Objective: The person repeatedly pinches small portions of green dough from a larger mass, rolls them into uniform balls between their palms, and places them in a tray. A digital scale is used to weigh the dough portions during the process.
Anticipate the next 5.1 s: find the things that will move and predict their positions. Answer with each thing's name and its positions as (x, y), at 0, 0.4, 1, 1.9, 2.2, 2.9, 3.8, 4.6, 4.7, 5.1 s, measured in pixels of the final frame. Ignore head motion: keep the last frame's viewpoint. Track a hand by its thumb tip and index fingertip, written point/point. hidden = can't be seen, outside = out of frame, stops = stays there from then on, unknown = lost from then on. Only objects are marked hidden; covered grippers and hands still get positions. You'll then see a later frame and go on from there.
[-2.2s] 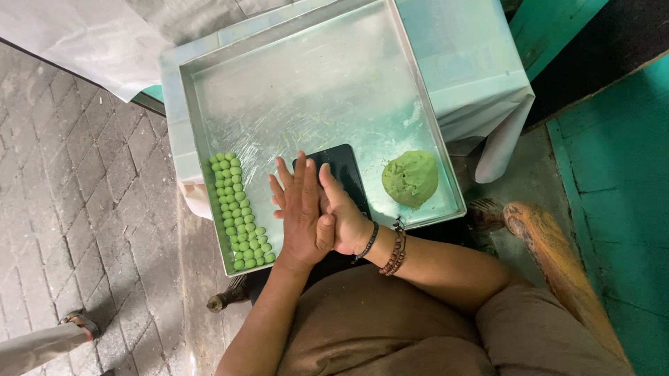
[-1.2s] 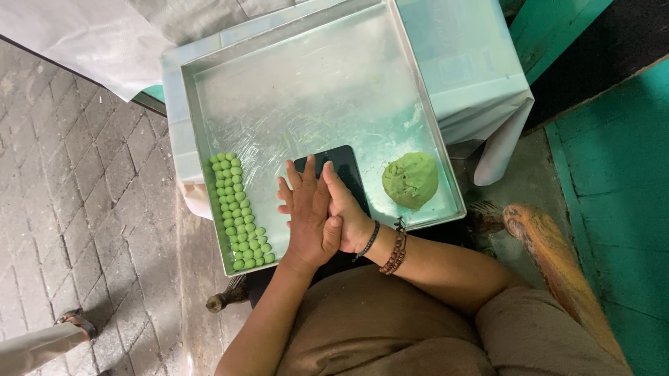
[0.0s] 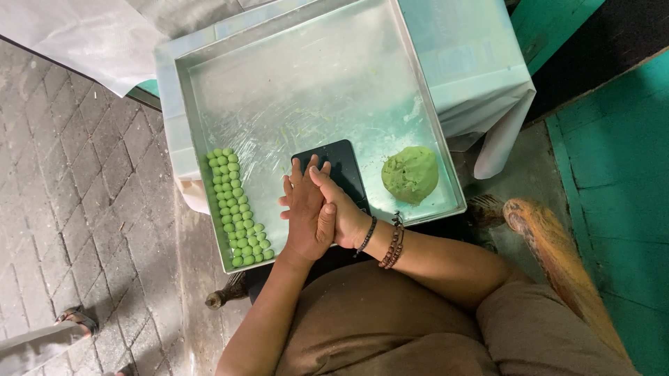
left hand: (330, 206)/(328, 162) (329, 203)/(329, 166) (329, 202)/(334, 168) (259, 199)/(273, 163) (287, 200)/(293, 205) (325, 235)/(320, 231) (330, 215)/(305, 157) (320, 223)/(289, 157) (332, 240)/(306, 164) (322, 238)/(302, 162)
right hand: (310, 165)/(284, 178) (307, 169)/(289, 178) (307, 166)/(288, 177) (334, 141)/(308, 144) (318, 161)/(306, 164) (314, 169)/(307, 173) (332, 165)/(277, 165) (311, 159)/(257, 162) (315, 145)/(264, 152) (296, 150)/(250, 156)

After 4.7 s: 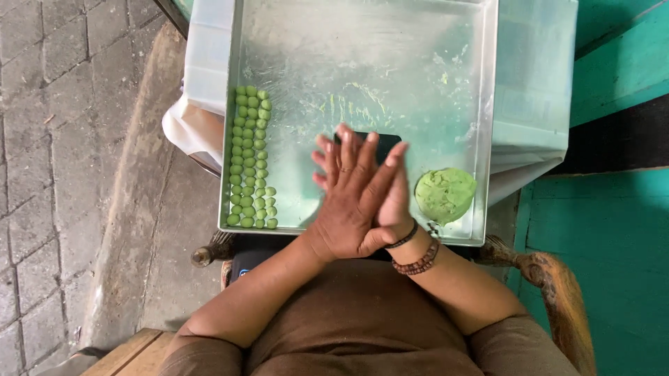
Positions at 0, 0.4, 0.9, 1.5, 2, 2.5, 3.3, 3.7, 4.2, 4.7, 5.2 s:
small green dough ball: hidden hidden hidden hidden hidden (321, 144) (270, 181) stops
left hand: (399, 244)/(397, 155) (388, 238)/(390, 151) (359, 199)/(347, 121) (349, 196)/(342, 121) (325, 147)/(309, 114) (371, 229)/(366, 219) (360, 238)/(359, 228) (349, 189)/(347, 189) (347, 182)/(343, 190) stops
right hand: (408, 139)/(340, 121) (388, 136)/(321, 118) (356, 143)/(294, 135) (328, 136)/(281, 126) (323, 175)/(305, 166) (321, 155)/(315, 135) (288, 175)/(282, 170) (449, 163)/(448, 155) (438, 201)/(445, 191) (459, 208)/(449, 192) (461, 204)/(459, 195)

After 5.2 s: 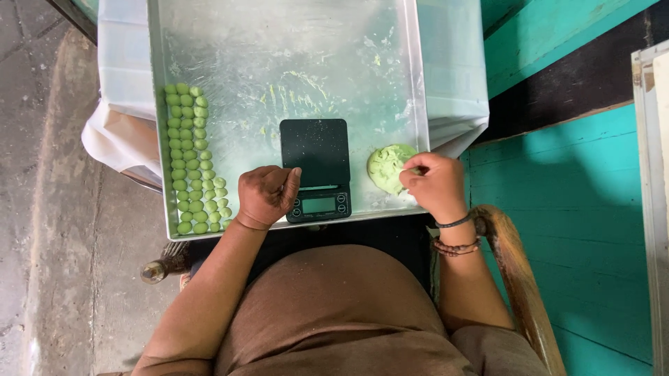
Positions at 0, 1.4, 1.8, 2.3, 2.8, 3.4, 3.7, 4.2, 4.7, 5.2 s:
small green dough ball: hidden (376, 158) (325, 163) (318, 145) (312, 150) hidden hidden hidden hidden hidden
left hand: (296, 171)/(294, 180) (297, 169)/(293, 181) (295, 168)/(292, 180) (293, 166)/(289, 179) (289, 159)/(291, 159) (290, 151)/(303, 135) (296, 150)/(300, 139) (282, 150)/(294, 144) (308, 151)/(313, 136) (364, 167)/(373, 151)
right hand: (407, 175)/(404, 167) (371, 165)/(369, 145) (329, 161)/(325, 159) (338, 150)/(329, 146) (314, 151)/(314, 151) (301, 179)/(294, 175) (312, 174)/(310, 174) (379, 154)/(377, 161) (381, 147)/(374, 150) (384, 144)/(378, 156)

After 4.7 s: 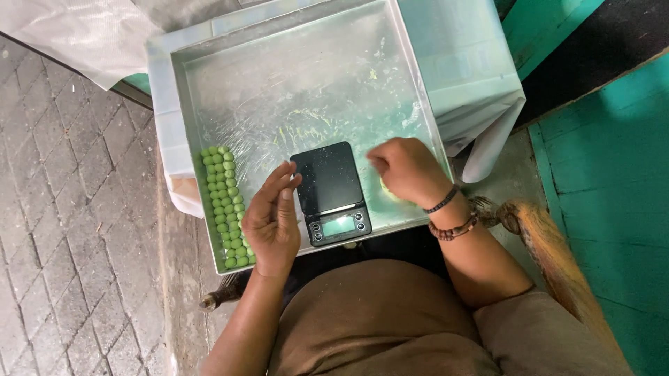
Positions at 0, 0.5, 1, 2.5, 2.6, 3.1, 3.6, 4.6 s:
left hand: (286, 191)/(288, 177) (334, 197)/(337, 181) (329, 195)/(332, 175) (379, 248)/(363, 169) (393, 264)/(383, 181) (366, 233)/(343, 161) (368, 232)/(336, 165) (365, 224)/(328, 162)
right hand: (380, 162)/(377, 166) (394, 155)/(393, 168) (358, 143)/(347, 137) (360, 156)/(299, 145) (356, 158)/(297, 147) (348, 154)/(294, 152) (339, 157)/(294, 166) (332, 160)/(298, 166)

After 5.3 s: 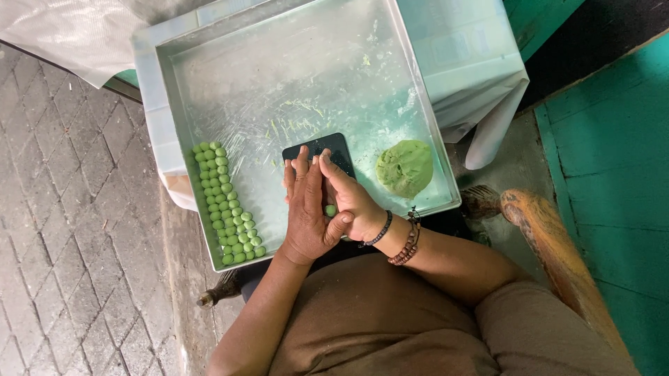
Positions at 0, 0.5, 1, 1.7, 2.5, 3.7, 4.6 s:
left hand: (356, 220)/(319, 157) (353, 217)/(320, 157) (355, 215)/(322, 156) (351, 207)/(323, 157) (350, 203)/(322, 160) (346, 198)/(322, 161) (345, 196)/(321, 161)
right hand: (319, 150)/(284, 163) (321, 147)/(286, 162) (323, 150)/(293, 163) (325, 153)/(302, 167) (324, 158)/(308, 174) stops

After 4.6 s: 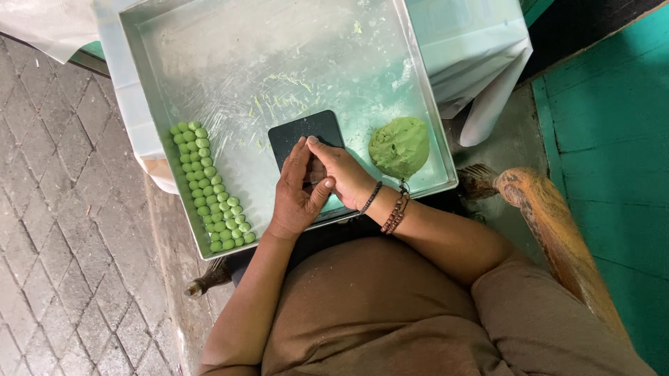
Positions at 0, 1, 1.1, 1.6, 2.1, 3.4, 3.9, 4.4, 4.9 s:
left hand: (335, 178)/(309, 141) (335, 179)/(309, 141) (336, 179)/(309, 141) (335, 178)/(310, 141) (334, 180)/(309, 142) (335, 203)/(311, 134) (348, 216)/(316, 141) (334, 206)/(296, 135) (351, 224)/(318, 148)
right hand: (308, 138)/(296, 154) (307, 138)/(296, 154) (307, 138)/(296, 154) (307, 137)/(296, 154) (307, 138)/(295, 154) (323, 128)/(275, 129) (317, 132)/(260, 134) (302, 131)/(242, 136) (312, 125)/(252, 134)

